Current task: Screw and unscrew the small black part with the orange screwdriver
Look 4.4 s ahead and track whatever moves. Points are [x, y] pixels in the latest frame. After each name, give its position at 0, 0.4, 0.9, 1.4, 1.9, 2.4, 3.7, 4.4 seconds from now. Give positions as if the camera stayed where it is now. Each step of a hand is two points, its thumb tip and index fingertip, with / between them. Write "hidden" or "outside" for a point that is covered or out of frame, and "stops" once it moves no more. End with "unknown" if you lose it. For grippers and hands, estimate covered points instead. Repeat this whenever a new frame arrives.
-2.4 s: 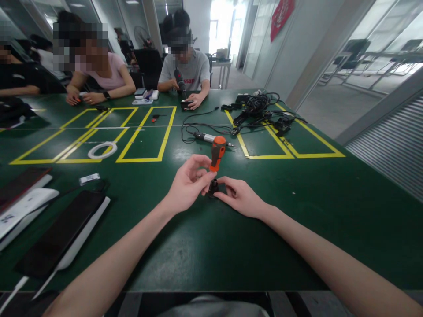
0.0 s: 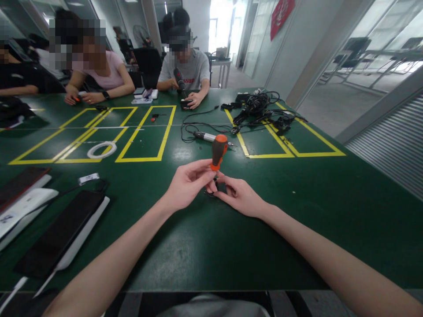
left hand: [222, 174]/[218, 166] [222, 177]/[217, 165] [221, 176]/[218, 157] [221, 177]/[213, 166] [222, 176]/[213, 160] [223, 176]/[215, 166] [220, 172]/[210, 159] [220, 173]/[206, 161]

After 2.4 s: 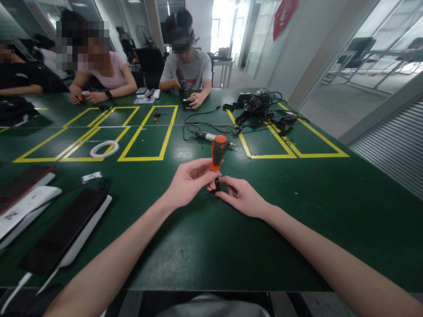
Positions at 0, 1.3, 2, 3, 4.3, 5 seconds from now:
left hand: [225, 176]/[217, 165] [223, 172]/[212, 159] [222, 173]/[208, 161] [221, 174]/[217, 165] [223, 174]/[215, 158] [223, 174]/[213, 158]

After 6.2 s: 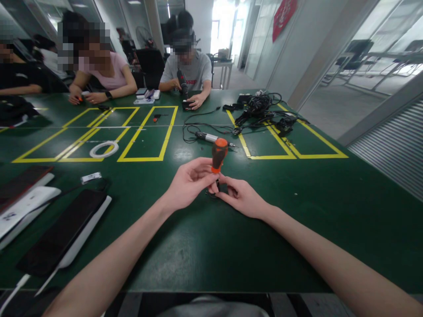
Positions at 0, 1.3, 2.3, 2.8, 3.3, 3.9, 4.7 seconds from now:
left hand: [224, 177]/[218, 167] [222, 177]/[216, 161] [220, 174]/[214, 159] [223, 177]/[215, 162] [222, 177]/[216, 163] [227, 180]/[219, 140] [222, 176]/[239, 137]
right hand: [215, 194]/[214, 189] [273, 183]/[267, 182] unknown

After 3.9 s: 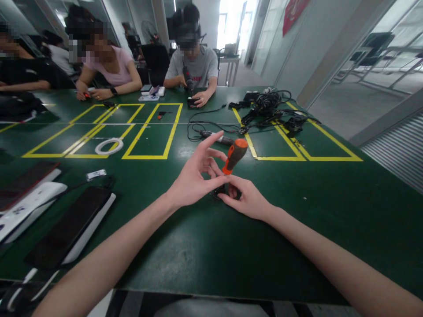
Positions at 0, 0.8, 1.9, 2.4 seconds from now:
orange and black screwdriver: [233, 158] [227, 156] [214, 161] [221, 158]
left hand: [233, 181]/[226, 140] [228, 177]/[248, 138] [233, 146]/[224, 159] [231, 157]/[235, 160]

